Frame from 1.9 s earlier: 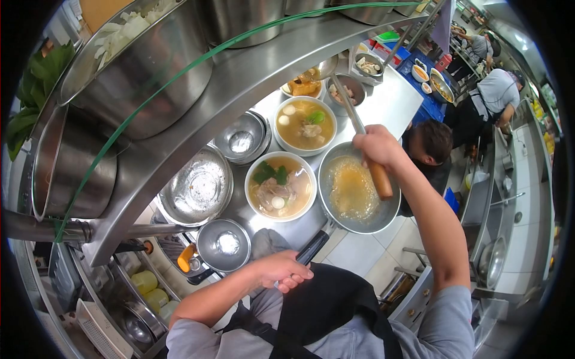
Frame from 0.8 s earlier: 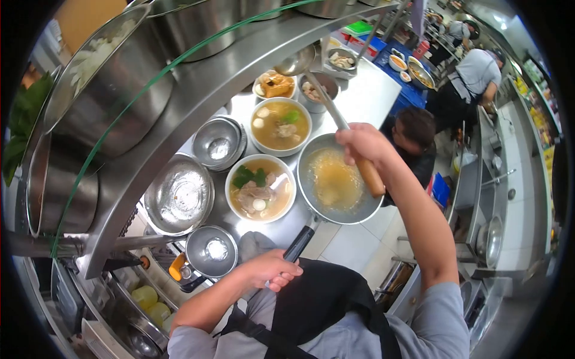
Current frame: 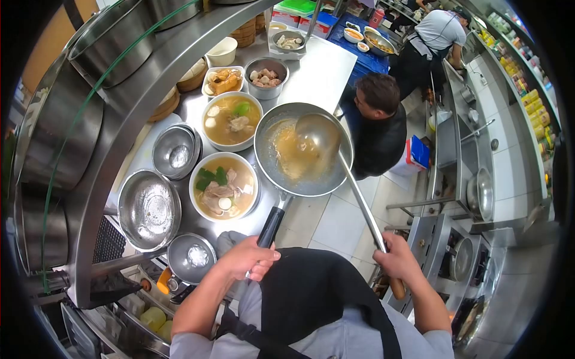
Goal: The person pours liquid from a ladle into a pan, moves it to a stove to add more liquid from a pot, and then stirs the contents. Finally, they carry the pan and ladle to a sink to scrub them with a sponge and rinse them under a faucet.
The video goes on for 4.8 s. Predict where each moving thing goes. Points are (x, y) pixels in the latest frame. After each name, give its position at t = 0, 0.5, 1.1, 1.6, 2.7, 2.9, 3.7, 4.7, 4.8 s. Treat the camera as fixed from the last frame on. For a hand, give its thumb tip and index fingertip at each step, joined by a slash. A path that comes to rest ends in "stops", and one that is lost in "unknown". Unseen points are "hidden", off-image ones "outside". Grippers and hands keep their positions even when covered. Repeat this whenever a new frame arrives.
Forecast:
grey frying pan with black handle: (303, 151) (305, 155) (302, 162) (305, 161) (307, 164) (304, 162) (350, 187) (474, 145) (474, 141)
steel ladle with wooden handle: (356, 193) (331, 173) (242, 102) (239, 90) (239, 84) (245, 87) (402, 234) (496, 164) (498, 162)
left hand: (280, 257)/(267, 254) (276, 257)/(267, 254) (272, 259)/(261, 257) (273, 256)/(263, 255) (277, 261)/(265, 259) (277, 261)/(266, 259) (311, 283)/(302, 276) (477, 155)/(476, 152) (477, 149)/(475, 145)
right hand: (379, 252)/(383, 250) (374, 239)/(366, 233) (258, 132)/(266, 135) (245, 111)/(253, 116) (243, 108)/(250, 112) (249, 106)/(253, 112) (409, 295)/(410, 289) (493, 192)/(497, 190) (496, 185)/(498, 185)

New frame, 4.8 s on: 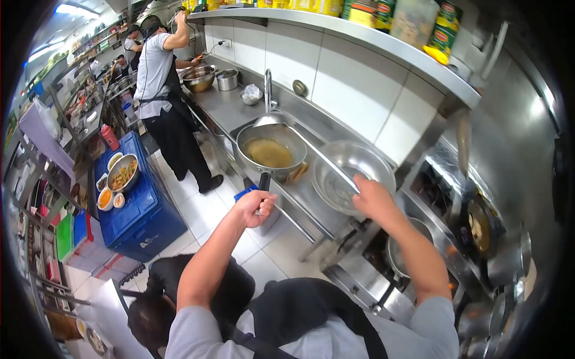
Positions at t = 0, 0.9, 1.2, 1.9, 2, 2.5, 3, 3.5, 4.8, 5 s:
steel ladle with wooden handle: (322, 156) (277, 137) (258, 137) (255, 150) (255, 153) (253, 155) (261, 156) (260, 149) (262, 136) (261, 137)
left hand: (274, 194)/(265, 197) (258, 128)/(256, 131) (273, 105)/(277, 103) (263, 121)/(268, 121) (265, 128)/(271, 129) (275, 134)/(273, 139) (279, 130)/(280, 136) (271, 133)/(277, 133) (276, 125)/(278, 125) (279, 113)/(281, 117)
right hand: (357, 195)/(361, 186) (276, 149)/(278, 152) (249, 147)/(250, 149) (237, 172)/(243, 170) (244, 177)/(247, 174) (243, 179)/(247, 179) (247, 181)/(251, 183) (243, 173)/(249, 172) (238, 153)/(242, 151) (238, 153)/(242, 151)

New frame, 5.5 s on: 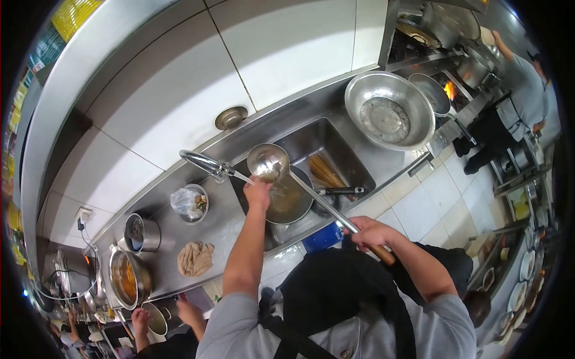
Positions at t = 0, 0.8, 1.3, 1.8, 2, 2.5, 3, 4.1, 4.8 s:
steel ladle with wooden handle: (321, 200) (314, 203) (314, 201) (319, 202) (329, 209) (380, 174) (429, 141) (508, 132) (499, 100)
grey frying pan with black handle: (430, 95) (430, 95) (430, 95) (430, 95) (430, 95) (430, 95) (430, 95) (430, 95) (444, 90)
left hand: (255, 174)/(258, 172) (256, 173)/(261, 174) (262, 172)/(269, 175) (270, 187)/(270, 174) (272, 179)/(270, 170) (226, 170)/(231, 172) (228, 188)/(222, 189) (469, 141)/(463, 146) (473, 129)/(473, 132)
right hand: (353, 241)/(347, 234) (347, 242)/(341, 235) (348, 243)/(343, 235) (368, 230)/(363, 220) (370, 223)/(367, 218) (420, 201)/(417, 194) (454, 177)/(449, 174) (517, 162)/(515, 160) (508, 126)/(507, 125)

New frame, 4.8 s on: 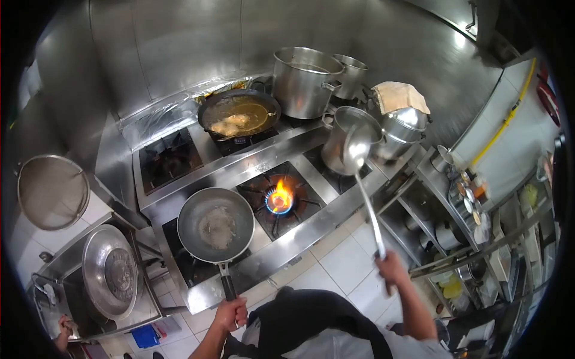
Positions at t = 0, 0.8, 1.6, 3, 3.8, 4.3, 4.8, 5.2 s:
steel ladle with wooden handle: (370, 211) (345, 54) (349, 59) (385, 70) (350, 57) (353, 62) (369, 52) (377, 60)
grey frying pan with black handle: (216, 225) (334, 136) (361, 100) (364, 103) (364, 103) (362, 103) (356, 98) (357, 99)
left hand: (243, 298)/(236, 305) (388, 196)/(385, 206) (411, 138)/(408, 142) (409, 135)/(410, 138) (412, 140)/(414, 143) (411, 139)/(411, 141) (405, 132)/(406, 134) (406, 133)/(407, 135)
right hand: (377, 262)/(376, 260) (365, 54)/(364, 54) (364, 63)/(367, 60) (411, 73)/(412, 72) (363, 54)/(360, 55) (366, 65)/(370, 61) (391, 55)/(391, 51) (401, 64)/(399, 59)

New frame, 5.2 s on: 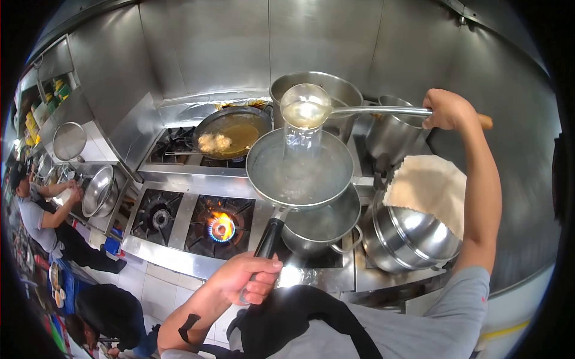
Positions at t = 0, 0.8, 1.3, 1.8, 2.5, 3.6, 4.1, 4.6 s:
steel ladle with wooden handle: (377, 109) (369, 88) (352, 99) (349, 96) (348, 96) (210, 266) (242, 259) (237, 257)
grey frying pan with black handle: (299, 168) (293, 171) (288, 170) (282, 169) (272, 163) (210, 227) stops
left hand: (278, 264)/(270, 268) (269, 268)/(262, 271) (268, 274)/(262, 276) (265, 267)/(258, 270) (239, 262)/(233, 263) (193, 288)/(189, 286) (193, 277)/(197, 283) (217, 346)/(215, 349)
right hand: (432, 127)/(434, 118) (414, 99)/(412, 98) (376, 95)/(375, 93) (379, 108)/(387, 102) (415, 108)/(421, 98) (257, 289)/(265, 298) (258, 283)/(265, 287) (256, 283)/(267, 284)

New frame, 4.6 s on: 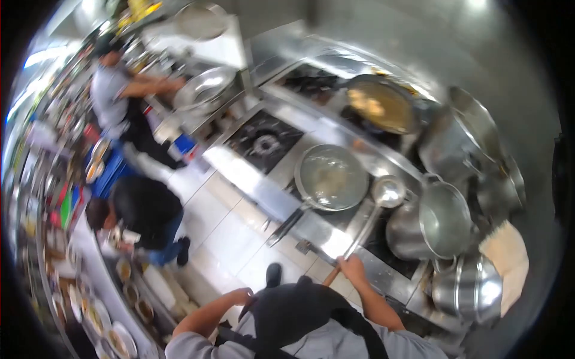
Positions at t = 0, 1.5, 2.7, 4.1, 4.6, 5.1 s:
steel ladle with wooden handle: (364, 230) (348, 218) stops
left hand: (258, 297)/(251, 297) (164, 235)/(166, 235) (171, 138)/(173, 141) (187, 208)/(188, 210) (196, 185)/(198, 186) outside
right hand: (342, 257)/(348, 262) (209, 217)/(215, 218) (197, 171)/(201, 179) (278, 231)/(289, 233) (294, 246)/(298, 248) (252, 288)/(251, 295)

